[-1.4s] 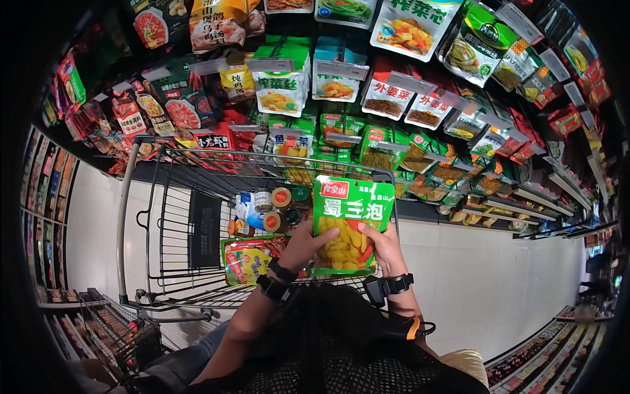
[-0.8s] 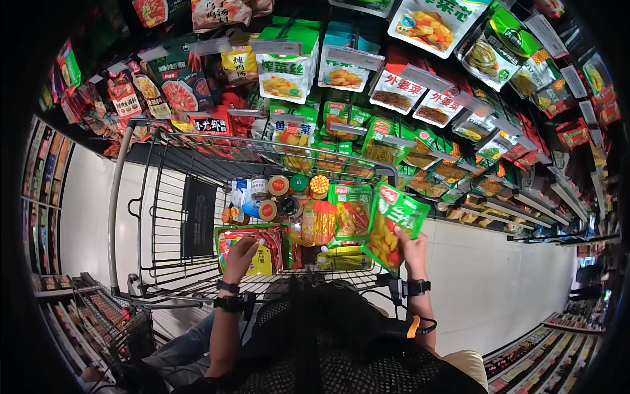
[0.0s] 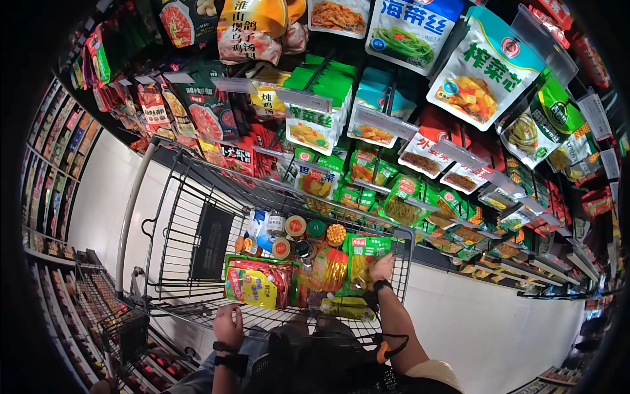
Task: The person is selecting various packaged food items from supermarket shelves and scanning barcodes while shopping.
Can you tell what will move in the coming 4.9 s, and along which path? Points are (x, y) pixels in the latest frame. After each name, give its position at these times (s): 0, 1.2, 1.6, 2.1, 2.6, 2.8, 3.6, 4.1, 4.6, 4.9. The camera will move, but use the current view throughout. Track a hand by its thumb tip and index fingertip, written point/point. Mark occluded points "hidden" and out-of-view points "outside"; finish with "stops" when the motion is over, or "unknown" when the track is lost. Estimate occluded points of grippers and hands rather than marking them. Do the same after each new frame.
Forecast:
green pickled vegetable pouch: (367, 261) (275, 222) stops
metal shopping cart: (273, 246) (228, 245) (205, 227) (190, 216) (168, 204) (161, 199) (137, 193) (128, 185) (121, 180) (117, 174)
left hand: (238, 307)/(236, 305) (212, 297)/(210, 297) (198, 286)/(196, 285) (180, 270)/(179, 271) (160, 257)/(159, 262) (158, 254)/(157, 257) (130, 233)/(130, 237) (122, 223)/(122, 227) (120, 215)/(119, 218) (117, 210)/(116, 212)
right hand: (372, 257)/(390, 250) (373, 284)/(375, 282) (350, 275)/(351, 276) (327, 262)/(329, 264) (303, 257)/(305, 259) (289, 253)/(291, 254) (249, 238)/(252, 238) (226, 226)/(228, 226) (204, 212)/(205, 212) (193, 207)/(196, 208)

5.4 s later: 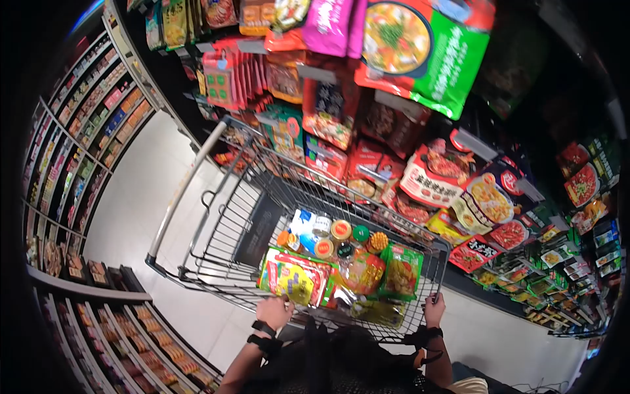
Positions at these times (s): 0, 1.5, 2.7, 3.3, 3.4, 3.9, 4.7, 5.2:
metal shopping cart: (305, 246) (231, 198) (217, 172) (221, 174) (222, 175) (223, 172) (218, 180) (218, 180)
left hand: (292, 300)/(285, 299) (211, 237)/(209, 240) (188, 209)/(188, 212) (249, 236)/(255, 230) (245, 228)/(253, 219) (245, 224)/(248, 217) (241, 242)/(243, 241) (251, 239)/(251, 240)
right hand: (429, 294)/(430, 293) (349, 255)/(351, 256) (303, 220)/(309, 220) (300, 219)/(302, 221) (301, 221)/(303, 224) (301, 220)/(302, 222) (245, 230)/(249, 226) (250, 226)/(255, 223)

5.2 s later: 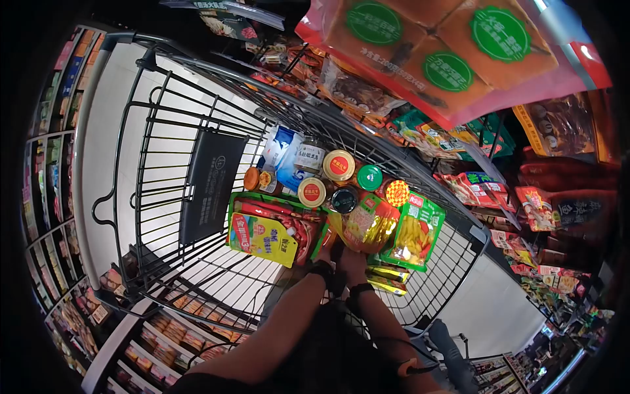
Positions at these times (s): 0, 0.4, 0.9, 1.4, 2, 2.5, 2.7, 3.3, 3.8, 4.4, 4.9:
orange hot pot base packet: (330, 246) (330, 244) (326, 255) (332, 272) (387, 294) outside outside outside outside hidden outside
left hand: (336, 257)/(332, 253) (333, 257)/(329, 253) (333, 250)/(337, 253) (332, 259)/(333, 265) (320, 348)/(307, 319) outside outside outside outside outside outside
right hand: (342, 252)/(346, 243) (341, 256)/(346, 247) (345, 265)/(346, 248) (351, 289)/(352, 268) (383, 327)/(389, 303) outside/(443, 382) outside outside outside outside outside

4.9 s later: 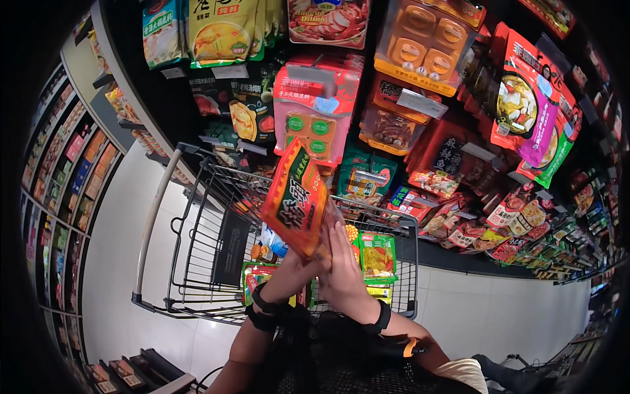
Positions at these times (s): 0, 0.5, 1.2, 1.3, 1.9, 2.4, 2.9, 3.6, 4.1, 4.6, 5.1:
orange hot pot base packet: (303, 205) (335, 217) (326, 213) (326, 212) (316, 205) (315, 201) (311, 181) (317, 182) (299, 242) (340, 225) (367, 209)
black barcode scanner: hidden hidden (375, 356) (378, 355) (432, 369) (496, 262) (385, 261) (372, 267) (435, 251) (412, 238) (431, 219)
left hand: (325, 263)/(318, 226) (309, 241)/(312, 224) (314, 235)/(313, 219) (314, 237)/(312, 219) (307, 229)/(304, 212) (308, 225)/(304, 208) (309, 216)/(304, 197) (314, 218)/(308, 196) (288, 254)/(302, 258) (357, 242)/(362, 258) (299, 192)/(329, 194)
right hand: (313, 267)/(333, 227) (360, 258)/(351, 232) (407, 382)/(396, 354) (408, 382)/(393, 353) (463, 372)/(451, 346) (472, 322)/(474, 277) (365, 314)/(362, 281) (355, 296)/(360, 279) (417, 262)/(426, 221) (406, 262)/(398, 225) (427, 237)/(421, 204)

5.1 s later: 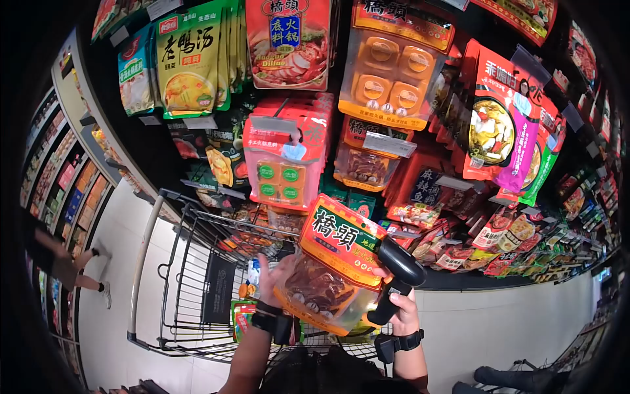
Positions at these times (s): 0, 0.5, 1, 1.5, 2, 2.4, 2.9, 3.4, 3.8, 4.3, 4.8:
orange hot pot base packet: (333, 266) (365, 218) (377, 188) (376, 185) (376, 179) (379, 178) (379, 174) (377, 174) (378, 175) (377, 167) (375, 176)
black barcode scanner: (397, 274) (416, 216) (423, 189) (422, 185) (419, 185) (421, 183) (420, 180) (419, 179) (419, 181) (414, 186) (406, 209)
left hand: (268, 250)/(297, 249) (345, 190)/(348, 187) (351, 165)/(349, 161) (358, 157)/(356, 153) (360, 145)/(360, 143) (370, 134)/(365, 133) (369, 133)/(363, 133) (366, 131)/(361, 131) (371, 134)/(363, 137) (367, 128)/(361, 128) (362, 134)/(345, 122)
right hand: (391, 294)/(387, 257) (408, 224)/(412, 204) (417, 197)/(421, 179) (416, 190)/(421, 174) (412, 189)/(417, 177) (413, 187)/(420, 173) (412, 184)/(418, 172) (410, 185)/(417, 171) (413, 184)/(418, 167) (406, 185)/(410, 176) (402, 216)/(404, 199)

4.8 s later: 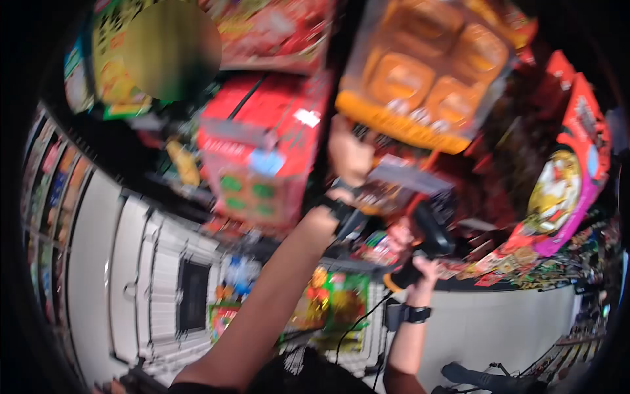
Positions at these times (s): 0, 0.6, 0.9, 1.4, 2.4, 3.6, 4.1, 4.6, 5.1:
orange hot pot base packet: (389, 177) (385, 163) stops
black barcode scanner: (425, 241) (413, 353) (367, 354) (376, 372) (358, 327) (336, 335) (336, 336) (333, 340) (332, 341)
orange hot pot base packet: hidden hidden hidden hidden (305, 318) (298, 324) (299, 326) (295, 341) (284, 356)
left hand: (380, 124)/(356, 104) (244, 343)/(238, 334) (235, 358)/(226, 348) (265, 346)/(259, 335) (305, 309)/(305, 312) (300, 323)/(305, 325) (308, 327)/(314, 327) (308, 349)/(311, 350) (296, 382)/(293, 380)
right hand: (419, 255)/(425, 224) (403, 364)/(403, 343) (363, 367)/(365, 354) (372, 386)/(372, 376) (353, 337)/(362, 330) (334, 347)/(341, 335) (334, 349)/(342, 336) (332, 354)/(338, 342) (331, 355)/(337, 344)

